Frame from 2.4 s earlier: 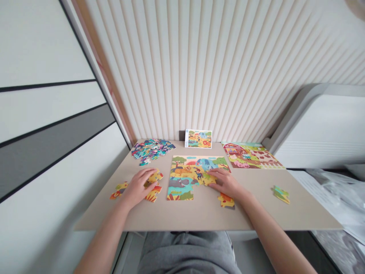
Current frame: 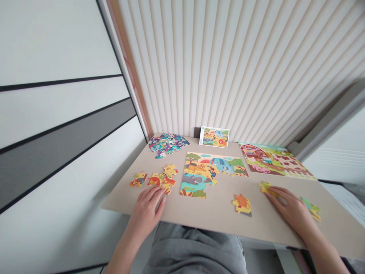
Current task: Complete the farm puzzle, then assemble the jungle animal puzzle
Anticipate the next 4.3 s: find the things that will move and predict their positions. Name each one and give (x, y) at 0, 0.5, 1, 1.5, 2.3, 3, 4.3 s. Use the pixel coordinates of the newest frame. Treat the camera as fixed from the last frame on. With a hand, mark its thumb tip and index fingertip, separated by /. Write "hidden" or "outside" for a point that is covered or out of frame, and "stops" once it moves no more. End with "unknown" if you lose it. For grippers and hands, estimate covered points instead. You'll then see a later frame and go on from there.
green and blue puzzle piece: (312, 209) (312, 209) (312, 209) (308, 208) (235, 197) (211, 191) (209, 192)
left hand: (163, 200)/(167, 190) (167, 205)/(174, 196) (170, 183)/(173, 176) (168, 176)/(168, 169) (184, 192)/(188, 185) stops
right hand: (269, 197)/(269, 191) (273, 197)/(271, 190) (278, 209)/(272, 203) (307, 214)/(313, 204) (235, 204)/(234, 191) (213, 199)/(210, 190) (253, 195)/(248, 189)

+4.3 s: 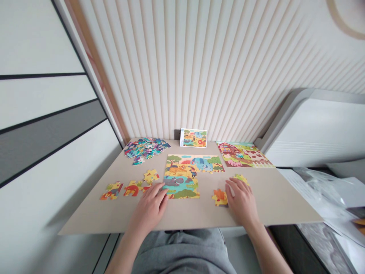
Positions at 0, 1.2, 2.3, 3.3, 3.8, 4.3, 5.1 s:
yellow puzzle piece with green plant: (241, 179) (230, 185) (203, 189) stops
orange and yellow corner puzzle piece: (220, 198) (220, 198) (220, 198) (229, 196) (241, 189) stops
left hand: (166, 197)/(169, 191) (166, 197)/(169, 190) (165, 197)/(169, 190) (166, 196)/(169, 190) (166, 197)/(171, 190) (148, 184)/(147, 176) (152, 177)/(156, 165)
right hand: (228, 188)/(225, 183) (228, 189)/(230, 178) (205, 196)/(203, 183) (229, 202)/(228, 187) (240, 193)/(242, 180) (239, 193)/(241, 180) (239, 193)/(238, 183)

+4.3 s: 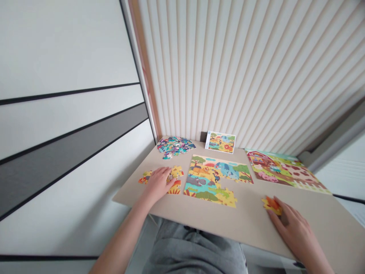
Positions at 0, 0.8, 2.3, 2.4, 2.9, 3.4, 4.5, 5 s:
yellow patterned puzzle piece: (177, 172) (180, 168) (242, 202) (242, 202) (241, 200) (248, 188) stops
left hand: (174, 178)/(174, 170) (178, 172)/(182, 162) (217, 200)/(218, 188) (205, 196)/(207, 186) (196, 194)/(198, 187) stops
right hand: (272, 213)/(275, 198) (272, 212)/(271, 200) (273, 213)/(271, 201) (271, 214)/(269, 201) (247, 210)/(242, 193) (254, 194)/(250, 185) (260, 194)/(257, 184) (254, 198)/(252, 185)

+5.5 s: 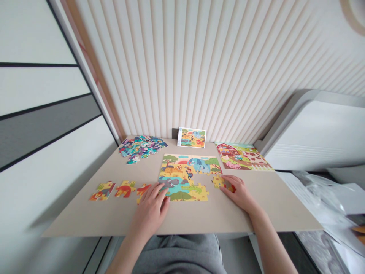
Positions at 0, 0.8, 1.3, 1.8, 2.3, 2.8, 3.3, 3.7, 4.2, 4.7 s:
orange and yellow corner puzzle piece: (237, 191) (237, 191) (237, 191) (237, 191) (237, 191) (236, 191) (235, 190) (229, 193) stops
yellow patterned puzzle piece: (218, 182) (208, 181) (200, 179) (198, 179) stops
puzzle piece with red grass: (142, 191) (142, 191) (142, 191) (142, 191) (142, 191) (142, 191) (142, 191) (142, 191) (145, 194) (155, 192)
left hand: (167, 199)/(169, 190) (167, 198)/(170, 190) (167, 199)/(169, 191) (167, 199)/(169, 191) (166, 199)/(169, 191) (171, 208)/(177, 198) (171, 208)/(176, 200) (171, 209)/(177, 201) (143, 203)/(144, 186) (151, 201)/(147, 184)
right hand: (223, 187)/(221, 177) (214, 187)/(212, 178) (203, 182)/(200, 176) (199, 186)/(194, 178) (201, 188)/(195, 182) (227, 174)/(222, 172) (238, 196)/(236, 185) (232, 199)/(228, 188) (237, 194)/(236, 187) (236, 196)/(234, 188)

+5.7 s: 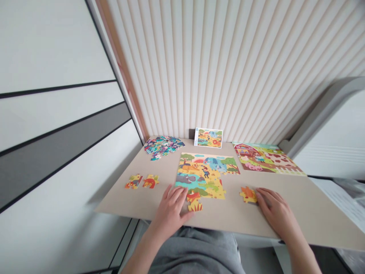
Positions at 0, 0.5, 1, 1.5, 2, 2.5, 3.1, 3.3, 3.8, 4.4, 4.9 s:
orange and yellow corner puzzle piece: (249, 196) (249, 196) (246, 195) (240, 195) (241, 197) (241, 197) (241, 197) (241, 197) (243, 196) (245, 194) (247, 194)
puzzle piece with red grass: (194, 202) (195, 202) (195, 202) (195, 202) (195, 202) (195, 202) (195, 202) (195, 202) (195, 202) (195, 202) (198, 208)
puzzle piece with lion mane: (150, 182) (152, 182) (156, 184) (178, 190) (218, 208) (241, 185) (227, 179) stops
left hand: (192, 210)/(190, 188) (156, 185)/(153, 176) (158, 187)/(156, 178) (179, 195)/(177, 179) (220, 217)/(218, 195) (193, 204)/(197, 194) (190, 205)/(194, 195) (190, 205)/(194, 196) (190, 205)/(194, 196) (193, 210)/(193, 194) (195, 215)/(198, 200)
right hand: (259, 198)/(256, 191) (259, 198)/(256, 192) (254, 200)/(250, 194) (246, 198)/(239, 191) (221, 209)/(216, 196) (244, 184)/(242, 177) (229, 177)/(227, 171) (229, 178)/(227, 173) (227, 182)/(220, 180) (245, 199)/(243, 189) (204, 222)/(198, 199)

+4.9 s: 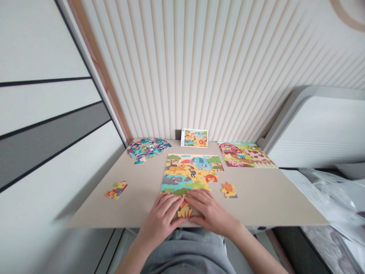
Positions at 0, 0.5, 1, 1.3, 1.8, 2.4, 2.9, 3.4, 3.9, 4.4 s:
puzzle piece with red grass: (185, 209) (199, 197) (213, 189) stops
multicolored edge puzzle piece: (116, 190) (116, 190) (116, 190) (116, 190) (116, 190) (116, 190) (116, 190) (120, 188) (153, 183) (155, 179)
left hand: (182, 216)/(184, 200) (181, 214)/(183, 195) (179, 211)/(184, 196) (180, 211)/(183, 197) (177, 209)/(181, 200) (177, 209)/(182, 200) (166, 204)/(170, 193) (124, 188)/(118, 182) (156, 189)/(153, 176) (155, 185)/(153, 170)
right hand: (191, 222)/(185, 199) (204, 206)/(197, 191) (222, 194)/(212, 188) (222, 195)/(212, 191) (231, 197)/(227, 184) (224, 194)/(220, 184) (232, 190)/(228, 185) (232, 190)/(230, 188) (232, 189)/(230, 187) (226, 191)/(222, 183)

